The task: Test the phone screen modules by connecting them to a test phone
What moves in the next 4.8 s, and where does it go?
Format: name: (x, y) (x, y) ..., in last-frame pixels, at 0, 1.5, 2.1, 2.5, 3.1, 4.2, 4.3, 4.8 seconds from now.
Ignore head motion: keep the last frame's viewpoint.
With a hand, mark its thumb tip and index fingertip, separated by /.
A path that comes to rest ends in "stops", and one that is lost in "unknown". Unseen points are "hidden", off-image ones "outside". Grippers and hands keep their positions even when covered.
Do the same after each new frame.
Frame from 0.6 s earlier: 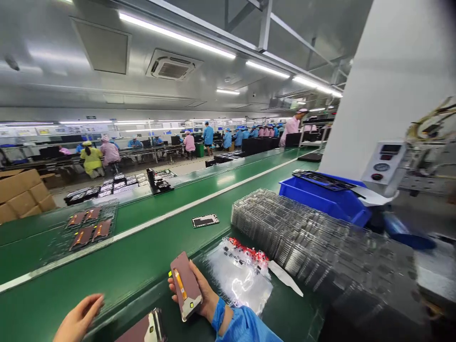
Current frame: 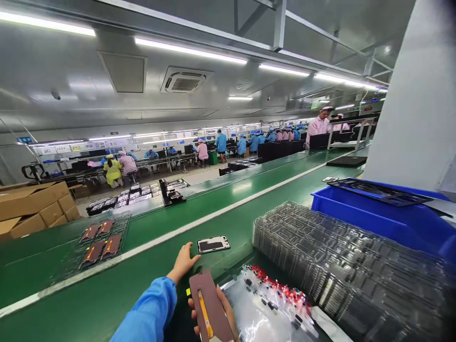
phone screen module with maroon back: (210, 309) outside outside outside outside outside outside outside
black and silver phone frame: (214, 244) hidden hidden outside outside hidden hidden hidden
left hand: (198, 257)/(192, 244) outside outside outside outside unknown
right hand: (218, 287)/(191, 296) outside outside outside outside unknown

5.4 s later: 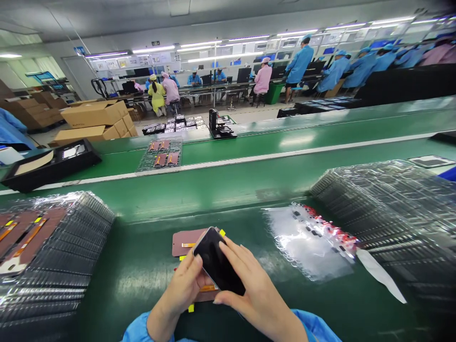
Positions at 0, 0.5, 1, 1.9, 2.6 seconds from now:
phone screen module with maroon back: (217, 261) (211, 264) (223, 237) (223, 232) (222, 232)
black and silver phone frame: (216, 263) (211, 266) (223, 239) (223, 234) (222, 234)
left hand: (199, 259)/(210, 245) (187, 232)/(199, 233) (214, 268)/(212, 275) (218, 270)/(208, 284) (209, 262)/(212, 281)
right hand: (218, 294)/(221, 244) (229, 273)/(215, 281) (239, 257)/(225, 256) (238, 266)/(227, 260) (242, 260)/(227, 252)

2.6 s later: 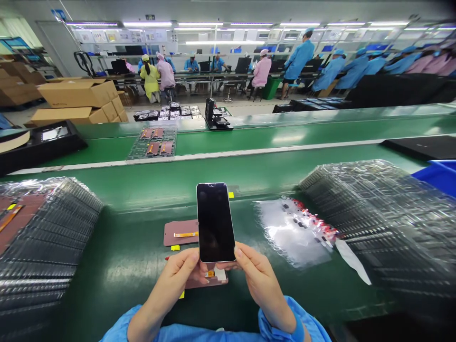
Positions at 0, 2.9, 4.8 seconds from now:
phone screen module with maroon back: (215, 222) (110, 192) (110, 192)
black and silver phone frame: (215, 224) (110, 193) (110, 193)
phone screen module with maroon back: (209, 277) (212, 263) (182, 236)
left hand: (202, 252)/(204, 270) (206, 257)/(211, 253) (173, 219)/(174, 216)
right hand: (234, 250)/(219, 242) (232, 247)/(226, 238) (331, 219)/(322, 220)

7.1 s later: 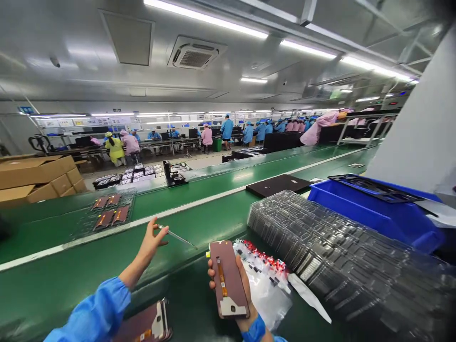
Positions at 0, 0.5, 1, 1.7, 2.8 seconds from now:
phone screen module with maroon back: (228, 279) (203, 332) outside outside outside
black and silver phone frame: (176, 237) outside outside outside outside
left hand: (167, 227)/(160, 219) outside/(127, 333) outside outside outside
right hand: (236, 256)/(214, 258) (213, 335)/(198, 291) outside outside outside

